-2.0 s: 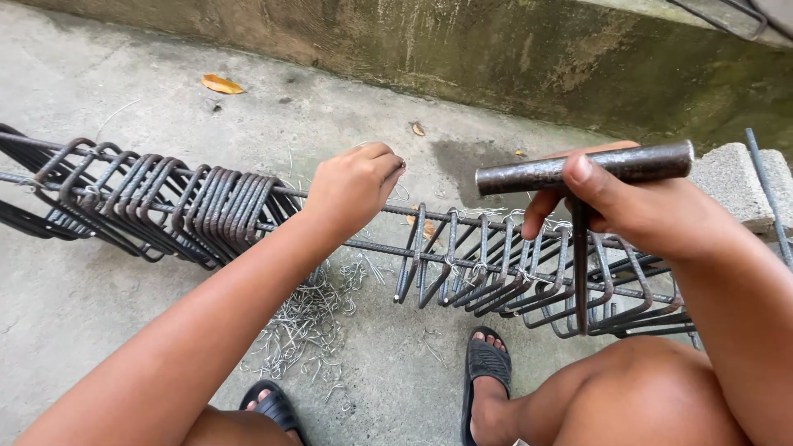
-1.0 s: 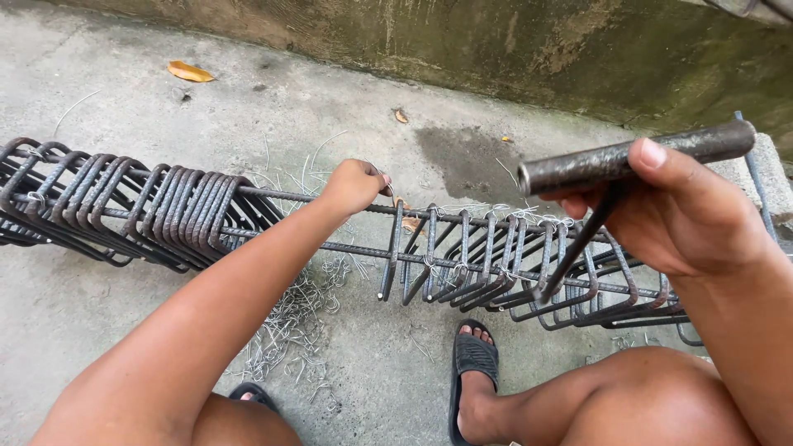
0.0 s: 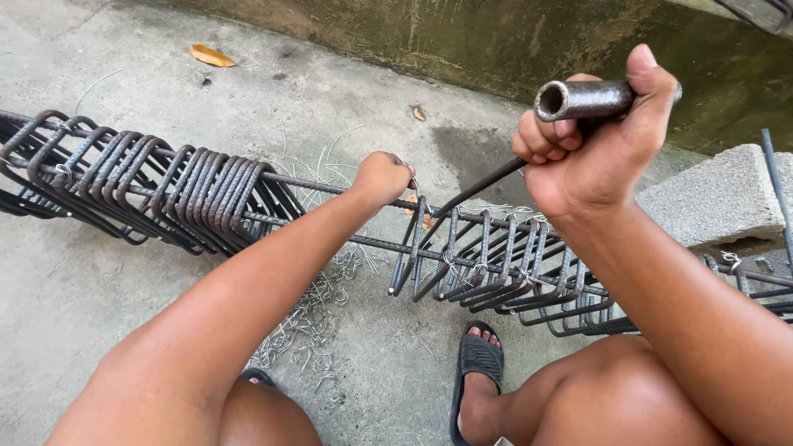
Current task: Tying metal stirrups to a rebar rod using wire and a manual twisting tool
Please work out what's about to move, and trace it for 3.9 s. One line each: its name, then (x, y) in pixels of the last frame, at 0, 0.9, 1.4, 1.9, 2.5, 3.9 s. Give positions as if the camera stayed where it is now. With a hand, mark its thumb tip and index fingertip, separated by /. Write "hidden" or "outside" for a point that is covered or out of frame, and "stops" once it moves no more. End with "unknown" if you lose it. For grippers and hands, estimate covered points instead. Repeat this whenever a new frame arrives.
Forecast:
T-handled metal twisting tool: (592, 104) (572, 27) (519, 42) (512, 182) (544, 230) (534, 102)
short piece of tie wire: (414, 185) (418, 190) (424, 203) stops
left hand: (406, 172)/(409, 186) (413, 186)/(413, 189) (423, 203)/(419, 203) (418, 204)/(413, 203) (417, 200)/(414, 202) (416, 197)/(412, 199)
right hand: (650, 58)/(586, 136) outside/(575, 71) outside/(517, 69) (518, 152)/(475, 189) (546, 222)/(490, 209) (550, 132)/(569, 101)

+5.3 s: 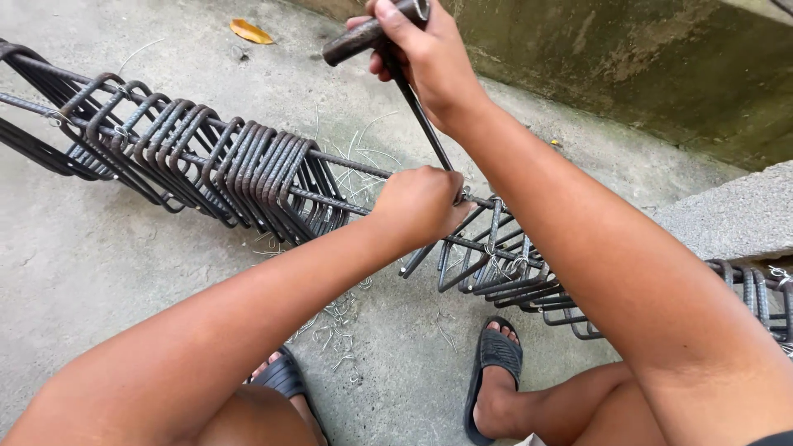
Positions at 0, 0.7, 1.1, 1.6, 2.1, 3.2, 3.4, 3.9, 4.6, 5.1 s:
T-handled metal twisting tool: (382, 43) (329, 96) (321, 148) (340, 246) (402, 319) (479, 335) (480, 340) (509, 335) (539, 349) (602, 281)
left hand: (464, 205)/(442, 201) (434, 243)/(436, 246) (453, 240)/(468, 233) outside/(459, 440) outside/(400, 431) (438, 256)/(418, 265) (441, 259)/(422, 264) (442, 259)/(424, 271) stops
right hand: (381, 12)/(371, 12) (322, 76)/(320, 80) (300, 137)/(303, 133) (304, 261)/(306, 261) (383, 354)/(391, 354) (480, 395)/(474, 391) (491, 396)/(471, 383) (538, 382)/(516, 369) (530, 359)/(526, 314) (604, 306)/(596, 263)

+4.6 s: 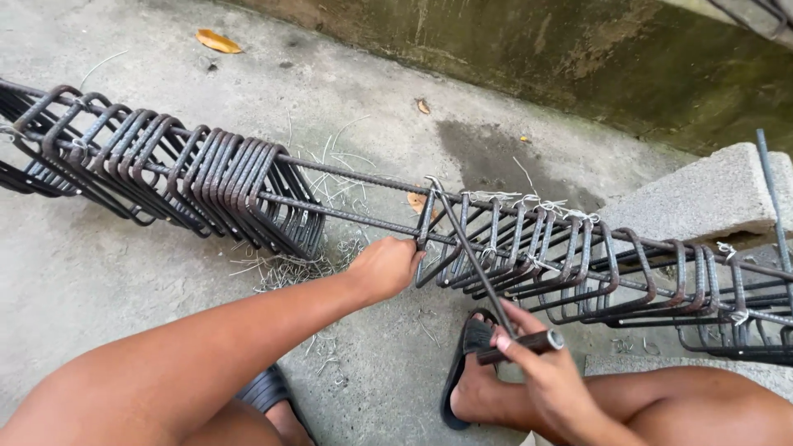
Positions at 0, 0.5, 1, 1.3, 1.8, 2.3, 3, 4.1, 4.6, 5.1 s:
T-handled metal twisting tool: (511, 337) (565, 267) (575, 259) (570, 266) (517, 346) (520, 286) (504, 190) (493, 185) (414, 177) (452, 172)
left hand: (417, 256)/(404, 266) (417, 254)/(403, 270) (416, 256)/(401, 271) (416, 256)/(401, 269) (416, 257)/(399, 267) (417, 257)/(399, 269) (413, 240)/(390, 230) (416, 243)/(387, 239) (418, 250)/(380, 241) (425, 252)/(382, 241)
right hand: (502, 347)/(497, 305) (568, 291)/(559, 251) (576, 269)/(580, 246) (566, 277)/(569, 261) (525, 358)/(512, 365) (536, 314)/(516, 276) (524, 197)/(537, 195) (588, 180)/(598, 179) (516, 189)/(498, 173) (544, 188)/(534, 172)

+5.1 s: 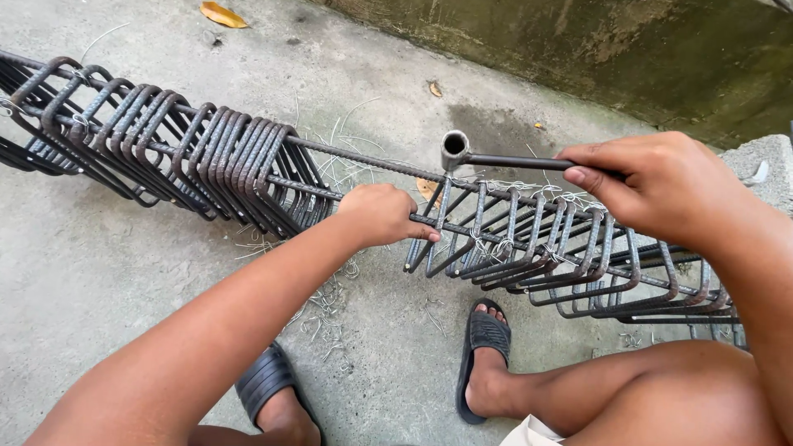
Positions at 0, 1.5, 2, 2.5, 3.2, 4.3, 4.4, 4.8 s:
T-handled metal twisting tool: (477, 159) (496, 157) (510, 140) (525, 127) (478, 236) (466, 251) (473, 214) (475, 216)
left hand: (442, 242)/(397, 228) (440, 241)/(393, 230) (439, 241)/(393, 231) (436, 241)/(398, 218) (433, 250)/(451, 162) stops
right hand: (577, 179)/(566, 161) (581, 175)/(577, 174) (592, 167)/(591, 168) (602, 159)/(607, 168) (552, 218)/(583, 217) (539, 224)/(564, 221) (544, 217)/(568, 216) (546, 214)/(575, 212)

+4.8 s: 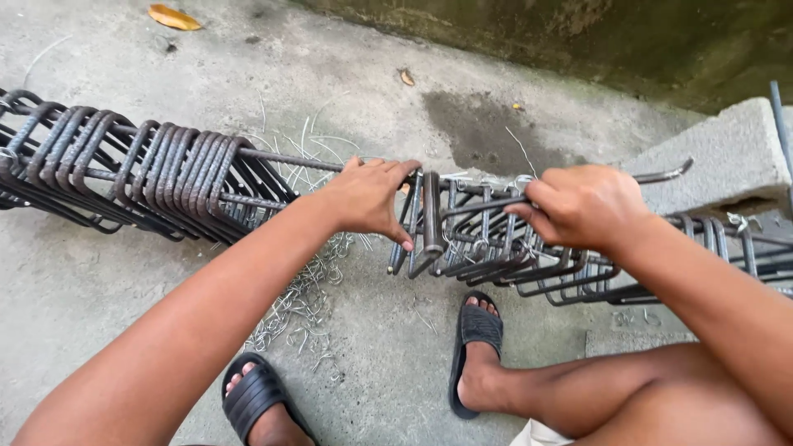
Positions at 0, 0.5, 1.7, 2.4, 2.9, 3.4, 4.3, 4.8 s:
T-handled metal twisting tool: (446, 212) (445, 204) (457, 182) (465, 170) (466, 134) (466, 142) (485, 108) (462, 142)
right hand: (518, 205)/(547, 200) (513, 202)/(540, 197) (518, 189)/(548, 195) (523, 182)/(553, 193) (516, 170)/(541, 188) (523, 172)/(550, 192) (522, 157)/(545, 189) (516, 170)/(534, 197)

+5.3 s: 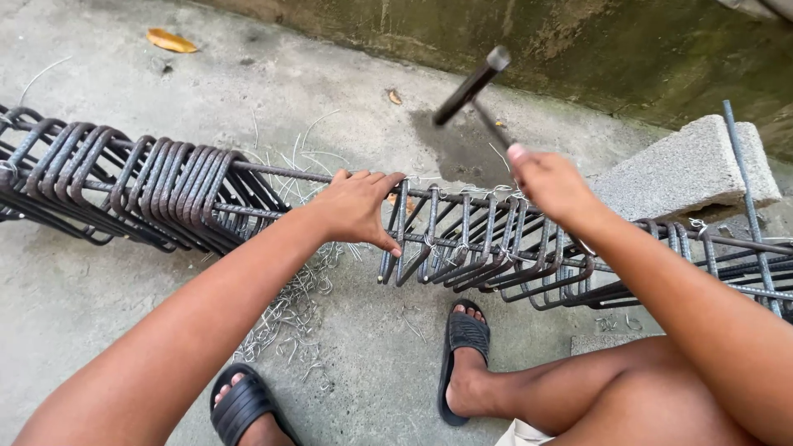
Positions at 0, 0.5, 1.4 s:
T-handled metal twisting tool: (477, 99) (440, 152) (534, 36)
right hand: (506, 156)/(510, 191) (490, 181)/(500, 212) (569, 106)/(567, 155)

